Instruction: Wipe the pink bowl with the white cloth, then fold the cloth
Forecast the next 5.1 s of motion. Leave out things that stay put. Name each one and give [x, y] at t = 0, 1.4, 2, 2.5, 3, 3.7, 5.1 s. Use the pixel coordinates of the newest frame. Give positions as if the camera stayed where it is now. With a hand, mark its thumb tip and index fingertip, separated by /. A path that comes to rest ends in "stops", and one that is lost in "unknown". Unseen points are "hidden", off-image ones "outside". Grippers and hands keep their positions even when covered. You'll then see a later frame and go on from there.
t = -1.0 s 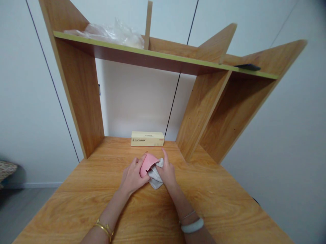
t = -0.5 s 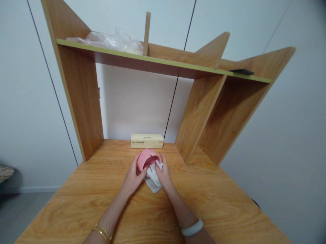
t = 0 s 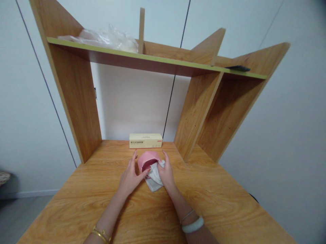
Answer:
pink bowl: [148, 162] [141, 165] [128, 155] [141, 160] [172, 159] stops
white cloth: hidden [153, 177] [151, 185] [143, 197] [143, 197] [143, 197] [176, 193]
left hand: [147, 170]/[138, 152] [137, 166]/[134, 163] [122, 157]/[124, 166] [135, 160]/[136, 165] [137, 163]/[138, 175] [135, 175]/[134, 180] [190, 212]/[192, 206]

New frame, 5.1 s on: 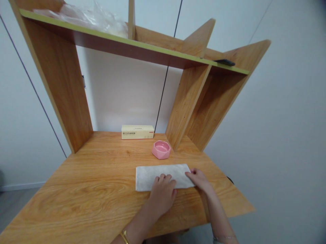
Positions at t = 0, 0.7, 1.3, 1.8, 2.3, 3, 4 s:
white cloth: [164, 176] [149, 176] [163, 171] [170, 167] stops
left hand: [175, 191]/[177, 186] [131, 170]/[133, 169] [141, 173]/[142, 175] [128, 154]/[130, 152] [125, 158]/[125, 156] stops

